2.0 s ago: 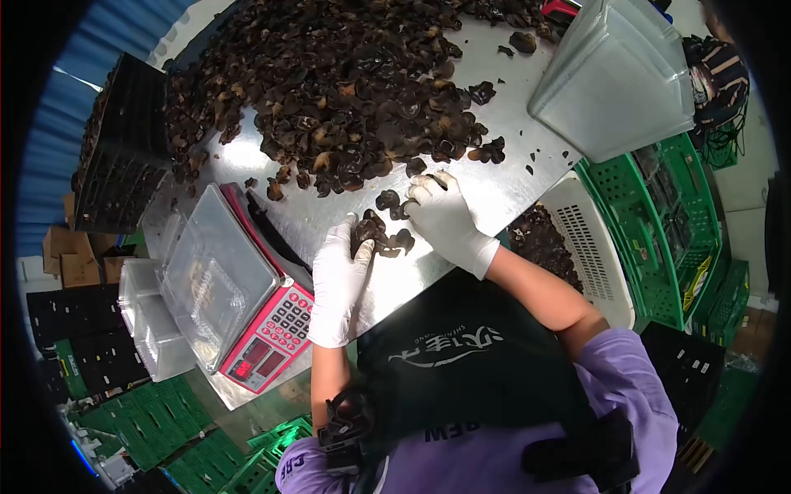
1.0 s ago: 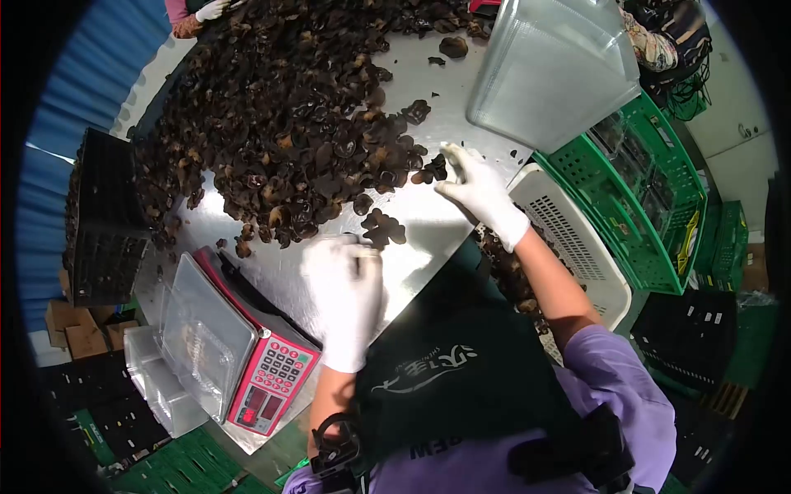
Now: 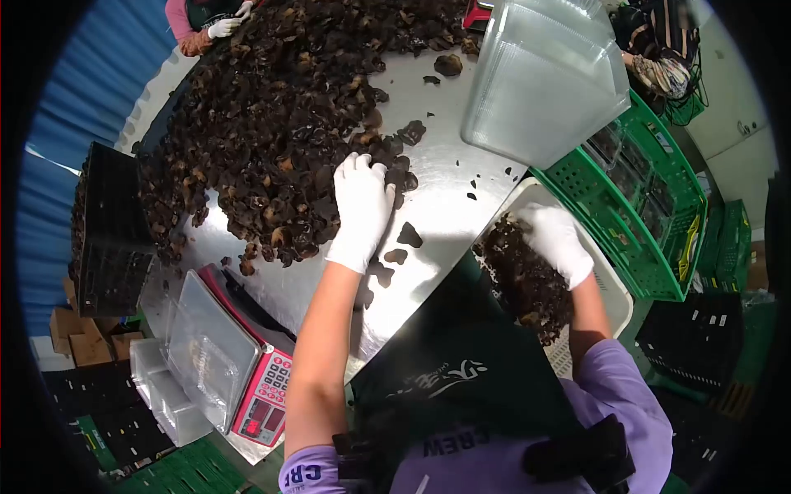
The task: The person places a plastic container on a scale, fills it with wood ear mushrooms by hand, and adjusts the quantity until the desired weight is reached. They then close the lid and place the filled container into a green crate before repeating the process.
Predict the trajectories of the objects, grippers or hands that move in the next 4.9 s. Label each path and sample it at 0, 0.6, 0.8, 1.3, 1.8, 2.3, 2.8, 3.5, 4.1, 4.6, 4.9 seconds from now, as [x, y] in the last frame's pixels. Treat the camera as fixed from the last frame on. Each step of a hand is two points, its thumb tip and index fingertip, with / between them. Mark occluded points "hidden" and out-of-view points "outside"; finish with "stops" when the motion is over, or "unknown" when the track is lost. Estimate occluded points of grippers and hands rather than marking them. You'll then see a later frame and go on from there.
handful of wood ear mushrooms: hidden hidden hidden [381, 259] [381, 259] [376, 265] [370, 267] [367, 267] [369, 261] [373, 259] [381, 248]
left hand: [385, 184]/[378, 165] [384, 194]/[380, 167] [381, 186]/[376, 175] [332, 241]/[336, 233] [353, 249]/[353, 240] [327, 276]/[326, 264] [350, 314]/[315, 279] [359, 324]/[310, 270] [350, 317]/[343, 309] [442, 319]/[448, 295] [361, 250]/[359, 225]
right hand: [520, 227]/[513, 218] [409, 189]/[409, 174] [412, 181]/[417, 179] [424, 182]/[422, 180] [430, 235]/[430, 230] [453, 296]/[457, 282] [460, 258]/[453, 245] [391, 239]/[394, 196] [414, 234]/[414, 209] [414, 212]/[406, 193] [379, 234]/[372, 219]

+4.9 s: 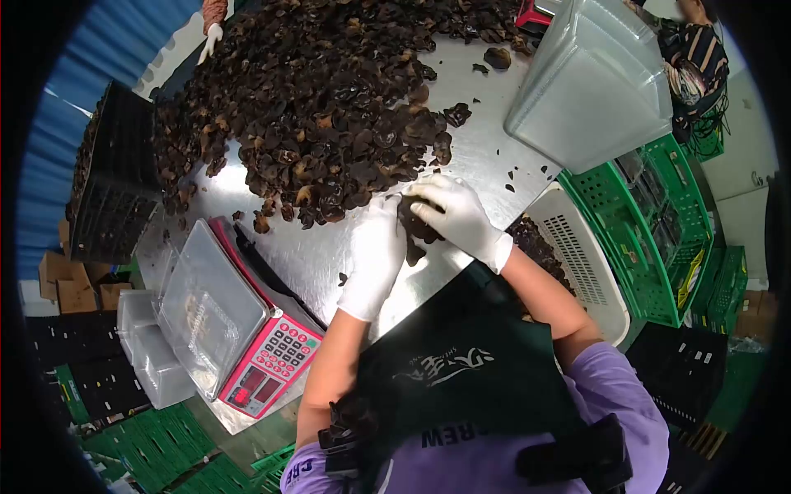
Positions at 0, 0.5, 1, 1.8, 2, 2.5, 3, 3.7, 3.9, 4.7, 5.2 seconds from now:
handful of wood ear mushrooms: [415, 222] [420, 219] [415, 224] [406, 225] [406, 219] [251, 282] [201, 341] stops
left hand: [393, 222]/[395, 196] [393, 190]/[391, 175] [374, 199]/[369, 197] [408, 249]/[383, 194] [400, 235]/[390, 209] [252, 303]/[227, 280] [207, 362]/[174, 343] [478, 490]/[508, 472] [503, 466]/[523, 446] [336, 252]/[325, 227] [338, 245]/[333, 232]
right hand: [417, 207]/[412, 191] [456, 185]/[459, 184] [461, 234]/[453, 184] [413, 246]/[400, 197] [403, 228]/[395, 208] [256, 305]/[224, 268] [227, 332]/[195, 304] [382, 205]/[372, 197] [369, 173]/[358, 160] [343, 179]/[336, 165] [450, 226]/[445, 216]

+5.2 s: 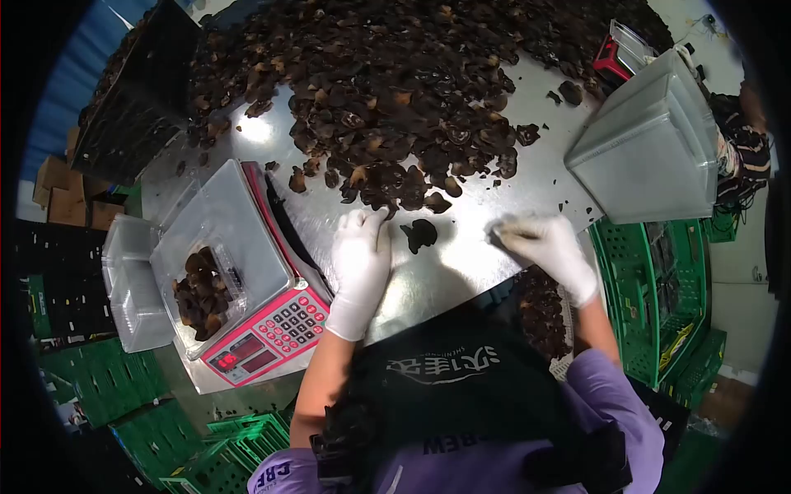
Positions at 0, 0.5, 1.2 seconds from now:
left hand: [386, 228]/[384, 214] [408, 206]/[398, 198] [404, 257]/[386, 226]
right hand: [508, 242]/[504, 230] [506, 206]/[502, 195] [576, 259]/[577, 248]

